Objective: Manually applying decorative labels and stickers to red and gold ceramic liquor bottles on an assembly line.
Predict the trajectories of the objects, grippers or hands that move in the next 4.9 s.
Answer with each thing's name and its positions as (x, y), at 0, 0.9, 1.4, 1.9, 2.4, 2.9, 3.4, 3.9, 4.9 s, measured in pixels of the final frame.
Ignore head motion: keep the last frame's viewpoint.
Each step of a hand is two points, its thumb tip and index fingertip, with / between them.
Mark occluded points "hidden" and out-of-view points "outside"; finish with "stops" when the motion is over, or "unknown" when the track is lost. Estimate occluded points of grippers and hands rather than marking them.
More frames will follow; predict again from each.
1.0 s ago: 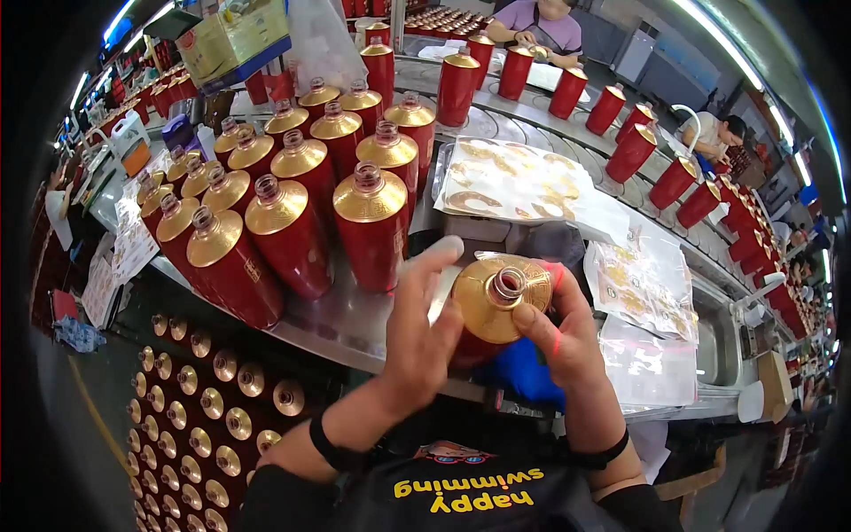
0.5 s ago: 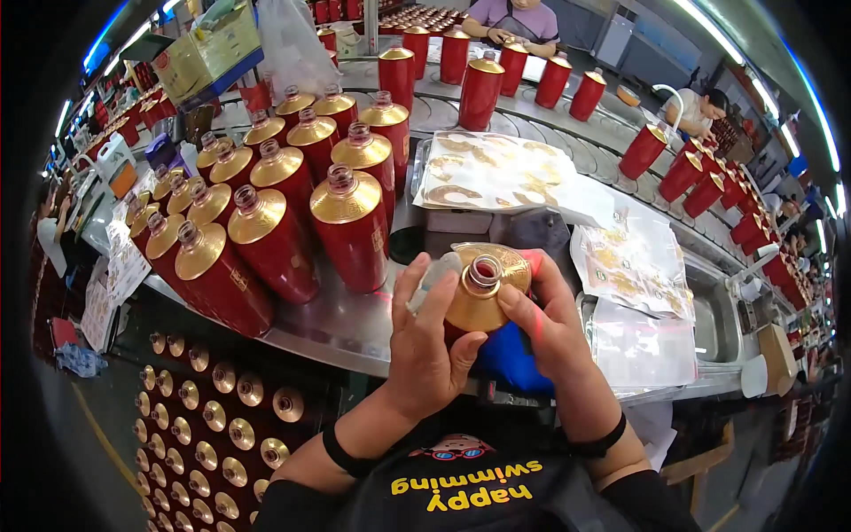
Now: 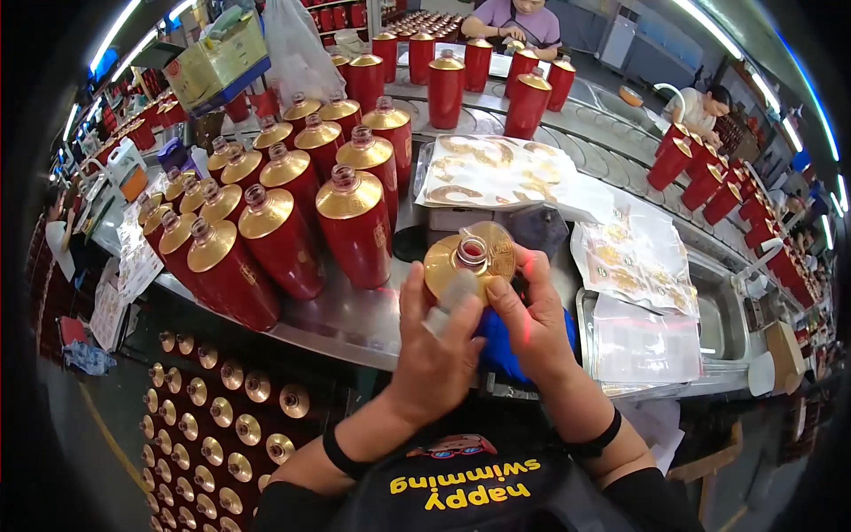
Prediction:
curved gold decal: (500, 249) (504, 249) (505, 241) (505, 240) (506, 242) (497, 255) (501, 256) (492, 261) (487, 274)
left hand: (480, 336)/(478, 295) (462, 280)/(424, 227) (468, 280)/(437, 217) (475, 294)/(436, 230) (487, 313)/(493, 286) (480, 290)/(416, 231) (476, 293)/(419, 233) (469, 294)/(424, 230) (424, 280)/(430, 231)
right hand: (488, 286)/(494, 253) (492, 264)/(493, 249) (498, 264)/(496, 239) (495, 268)/(493, 242) (490, 267)/(497, 244) (482, 279)/(488, 247) (486, 267)/(488, 253) (491, 232)/(477, 232) (489, 287)/(489, 234)

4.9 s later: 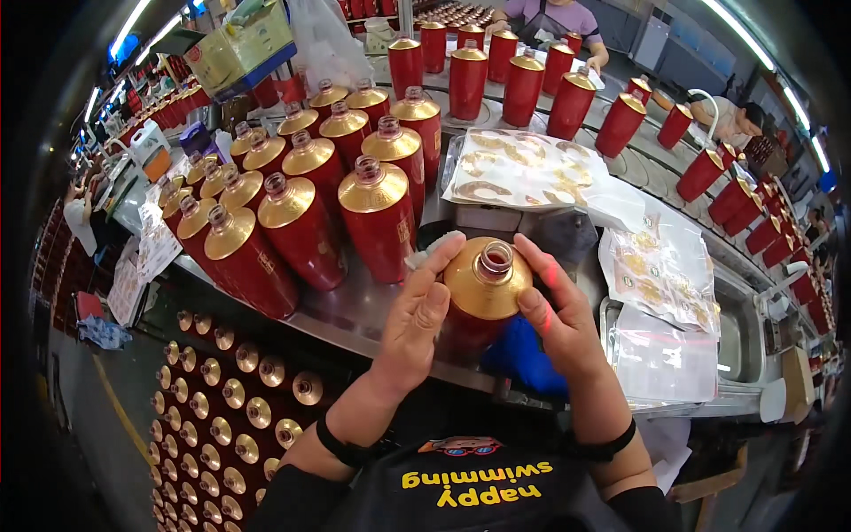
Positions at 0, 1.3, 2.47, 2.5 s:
left hand: (448, 286)/(457, 233) (470, 290)/(468, 241) stops

